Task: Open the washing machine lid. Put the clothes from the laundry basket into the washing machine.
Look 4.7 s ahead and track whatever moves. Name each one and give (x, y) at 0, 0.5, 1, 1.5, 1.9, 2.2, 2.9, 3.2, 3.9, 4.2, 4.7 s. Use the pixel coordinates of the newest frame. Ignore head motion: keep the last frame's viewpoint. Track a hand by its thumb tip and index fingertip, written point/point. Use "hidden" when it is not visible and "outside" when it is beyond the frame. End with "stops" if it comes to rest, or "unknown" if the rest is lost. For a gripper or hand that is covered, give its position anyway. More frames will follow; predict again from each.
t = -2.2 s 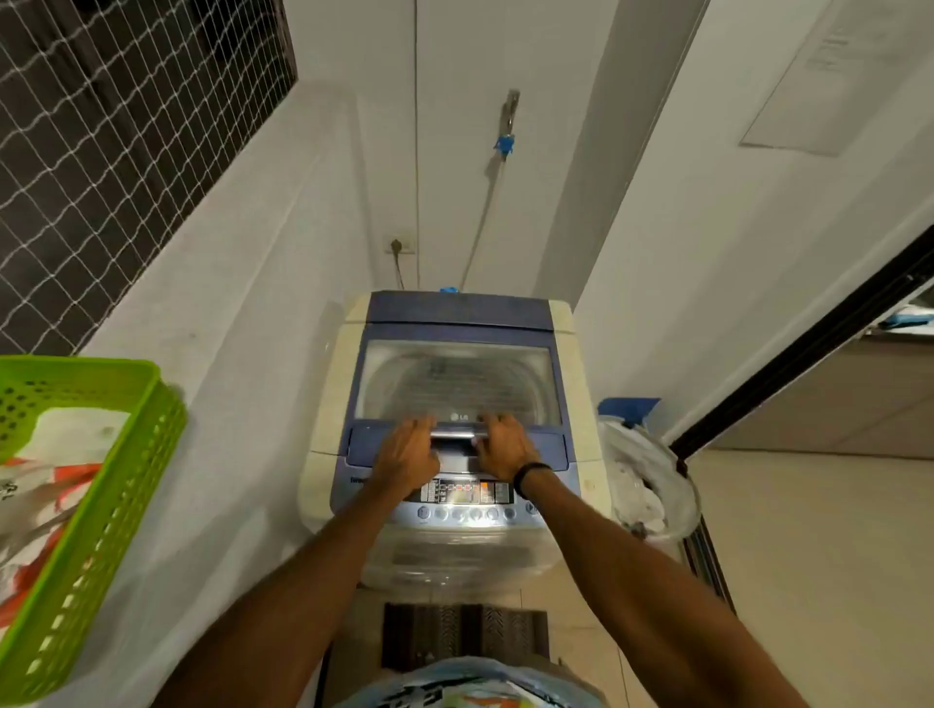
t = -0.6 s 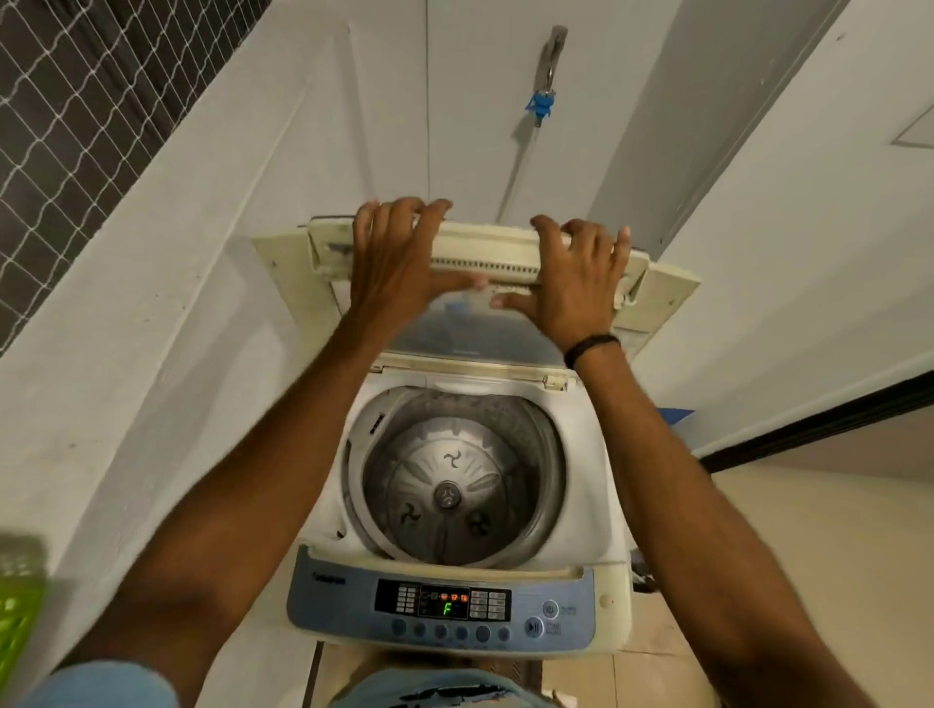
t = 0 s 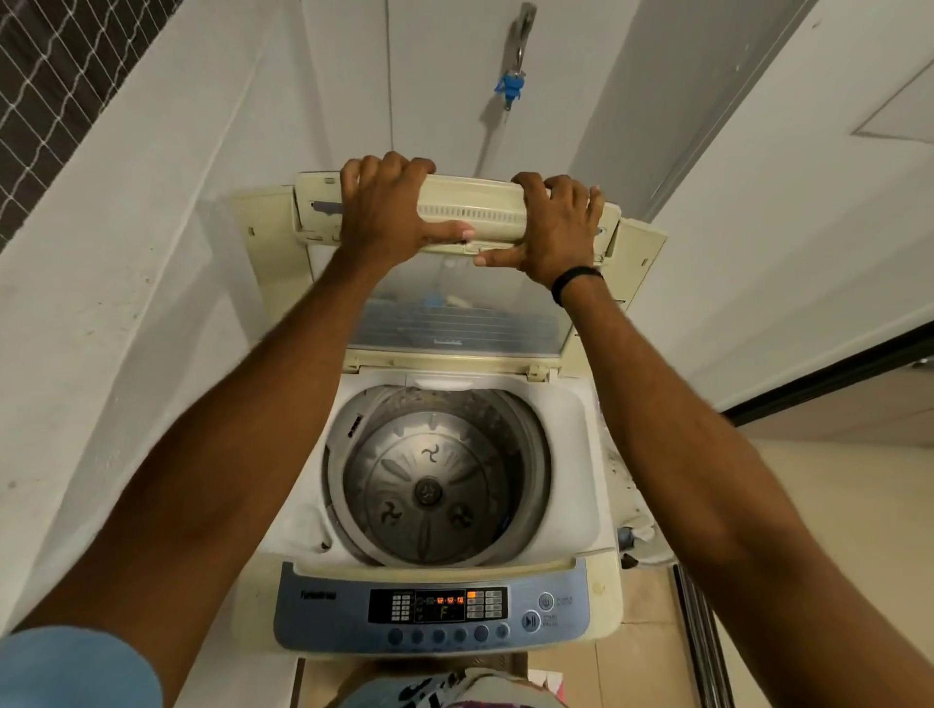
washing machine lid: (452, 277) (453, 277) (448, 280) (428, 285) stops
white patterned garment: (617, 495) (617, 495) (617, 495) (617, 495) (617, 495) (617, 495) (600, 479) (638, 483) (543, 477) (465, 472) (552, 459)
left hand: (472, 222)/(425, 174) (471, 251)/(425, 184) (475, 263)/(434, 178) (524, 479)/(518, 454) (644, 519)/(645, 501) (689, 521)/(690, 512) (601, 485)/(583, 480) (631, 490)/(630, 494) unknown
right hand: (472, 251)/(517, 193) (477, 276)/(523, 197) (495, 277)/(542, 205) (610, 458)/(615, 444) (724, 558)/(717, 552) (708, 534)/(703, 538) (609, 499)/(613, 498) (656, 502)/(660, 498) unknown

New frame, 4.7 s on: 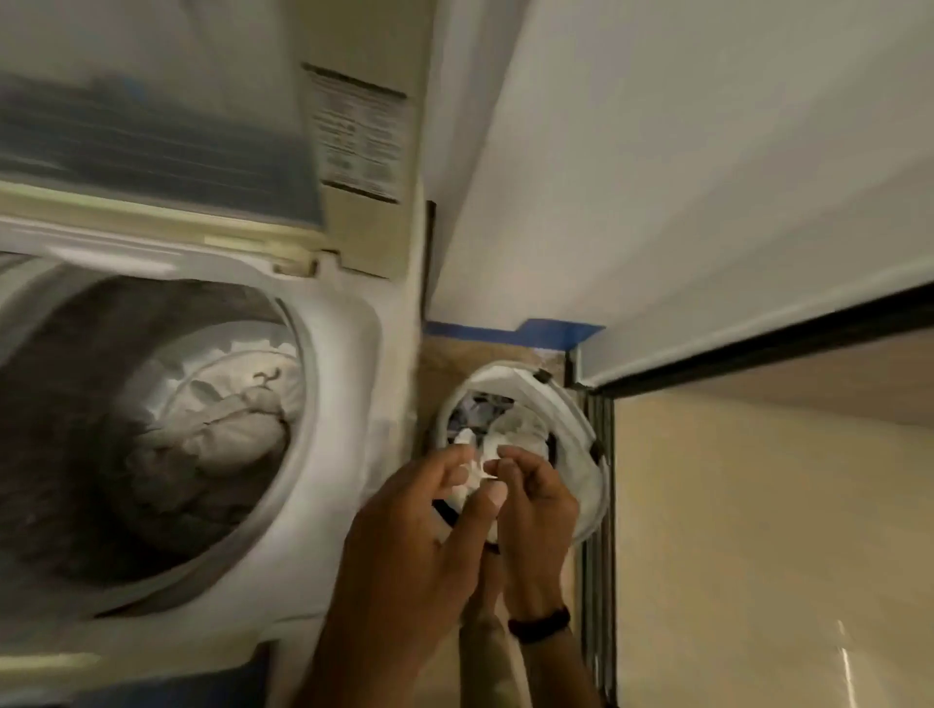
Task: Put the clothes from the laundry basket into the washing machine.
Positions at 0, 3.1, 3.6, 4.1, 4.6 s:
white garment: (514, 435) (125, 425) (192, 460) stops
white garment: hidden (480, 489) (480, 489) (493, 452) (489, 470)
left hand: (510, 485)/(487, 446) (100, 459)/(64, 438) (456, 484)/(448, 451) (492, 458)/(477, 434) (502, 458)/(497, 463)
right hand: (512, 466)/(504, 456) (177, 607)/(173, 571) (554, 590)/(543, 594) (514, 475)/(524, 469) (513, 477)/(507, 475)

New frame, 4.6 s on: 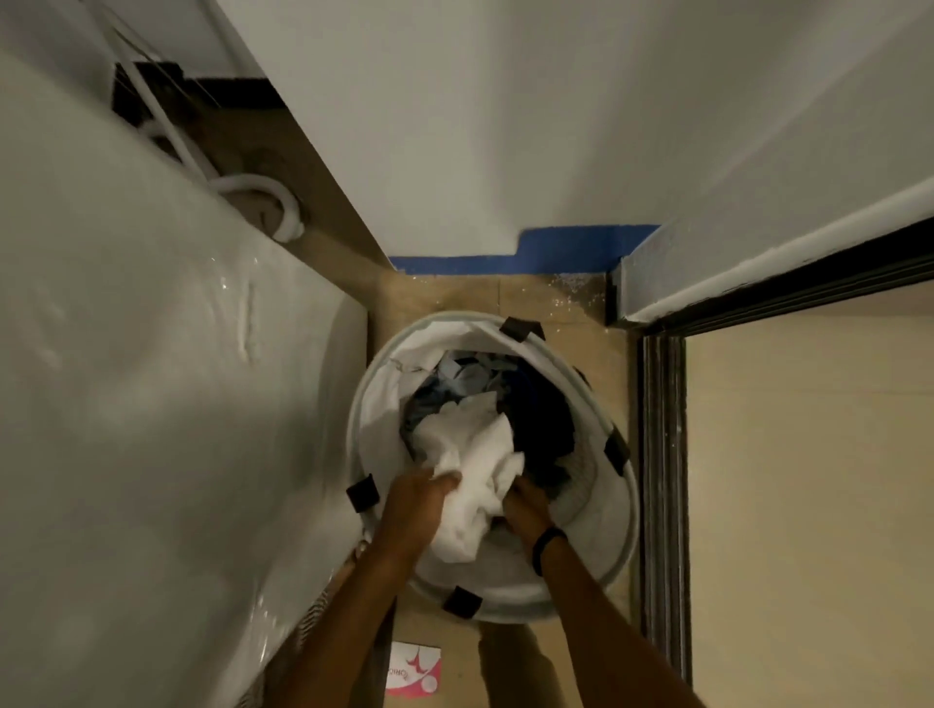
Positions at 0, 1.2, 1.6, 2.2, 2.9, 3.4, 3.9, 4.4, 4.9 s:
white garment: (467, 470) hidden outside outside outside outside hidden hidden hidden
white garment: hidden (446, 472) (446, 472) (446, 472) (454, 448) (548, 661) hidden outside outside

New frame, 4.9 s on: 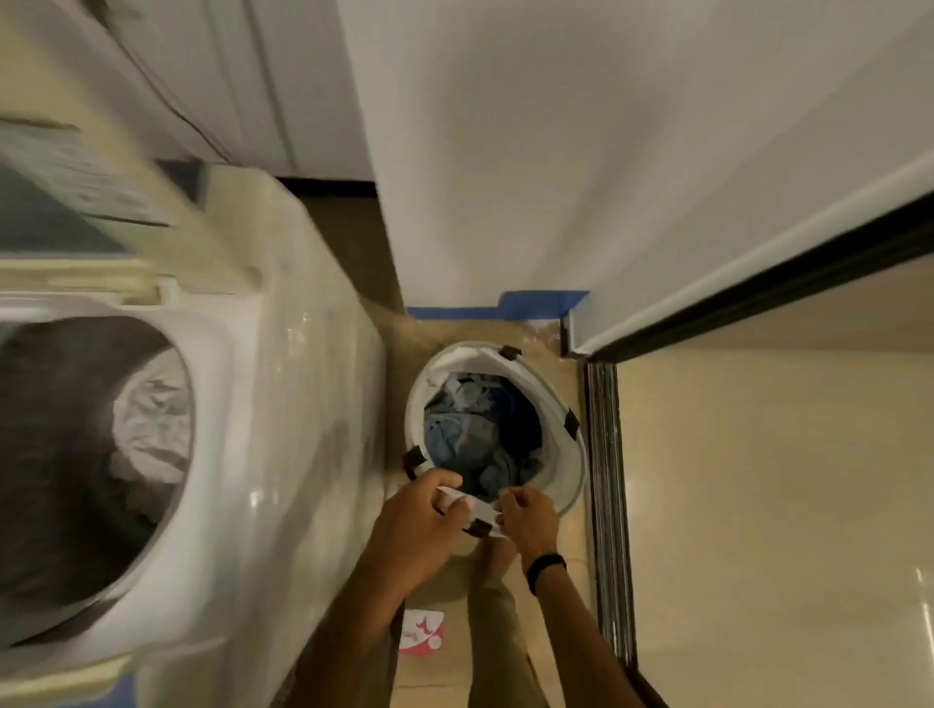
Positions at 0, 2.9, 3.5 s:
light blue clothes bundle: (467, 431) outside outside

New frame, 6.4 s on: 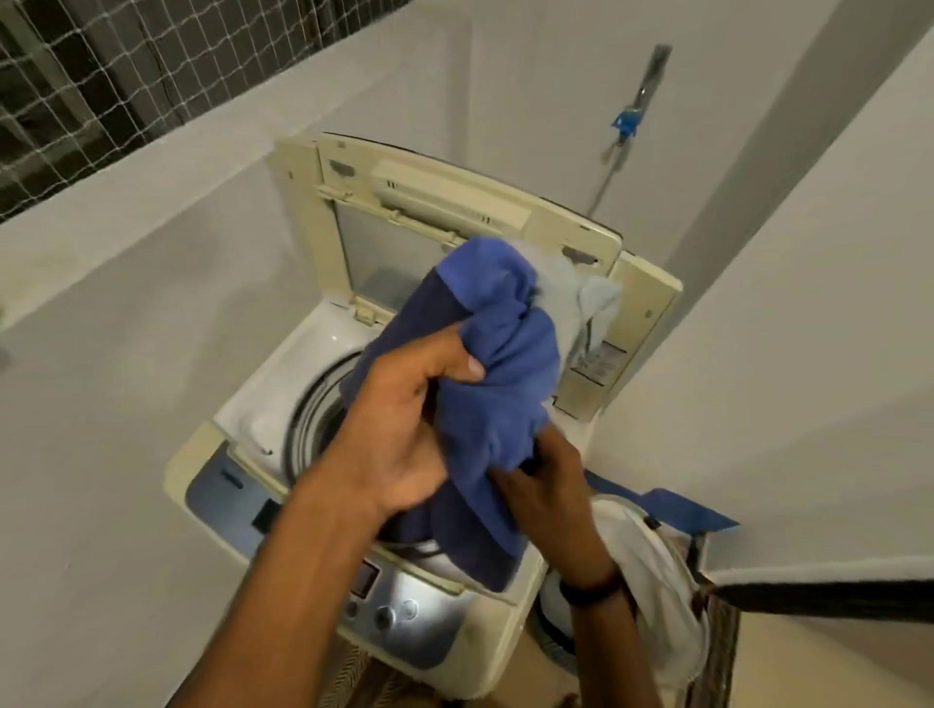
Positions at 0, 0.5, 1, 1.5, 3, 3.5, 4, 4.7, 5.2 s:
royal blue and navy clothes: (474, 387) (414, 482) (393, 484) (393, 484) (393, 484) (393, 484) hidden hidden hidden
black garment: hidden (598, 592) (598, 592) (594, 593) hidden (672, 599) (406, 442) (397, 465) (397, 465)
left hand: (479, 370)/(510, 354) (416, 464)/(414, 459) (658, 609)/(654, 608) (604, 603)/(589, 601) unknown
right hand: (487, 459)/(489, 438) (474, 480)/(471, 469) (647, 625)/(639, 619) (606, 609)/(608, 638) unknown

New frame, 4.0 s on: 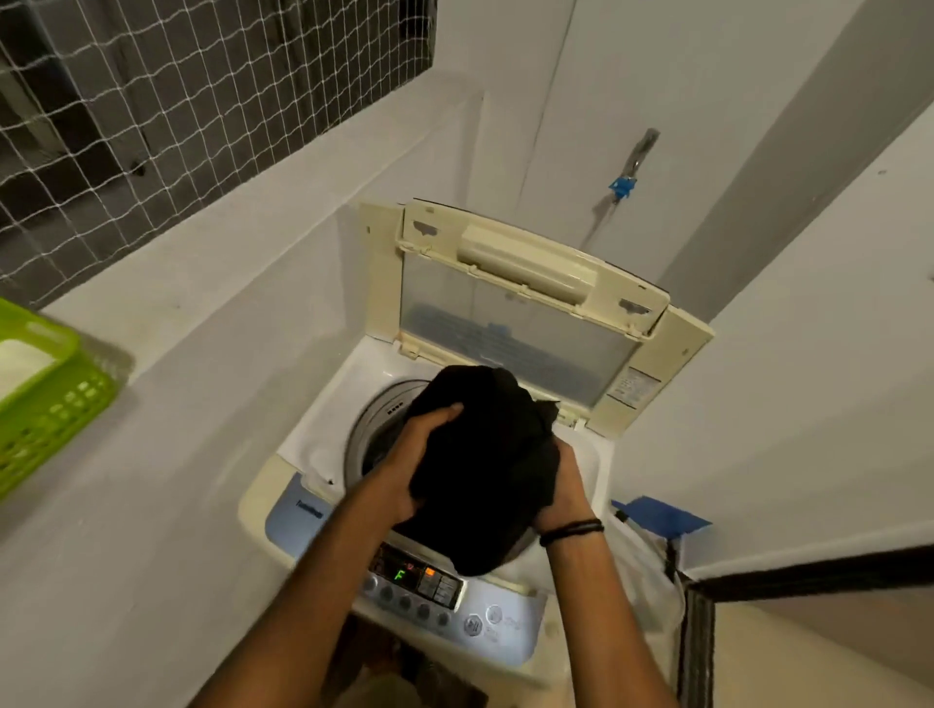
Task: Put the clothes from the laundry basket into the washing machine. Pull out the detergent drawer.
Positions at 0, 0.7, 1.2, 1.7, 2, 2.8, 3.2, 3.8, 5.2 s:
washing machine lid: (518, 314) (518, 314) (518, 314) (509, 316) (504, 312) (491, 298) hidden hidden (517, 311)
black garment: (482, 464) (451, 487) stops
left hand: (467, 406)/(473, 420) (418, 441)/(417, 466) (430, 377)/(429, 393) (427, 373)/(429, 388) (463, 404)/(462, 416) (483, 392)/(471, 391) unknown
right hand: (525, 434)/(512, 432) (561, 443)/(547, 456) (596, 302)/(592, 301) (546, 246)/(552, 243) (552, 244)/(550, 239) (550, 237)/(558, 233) unknown

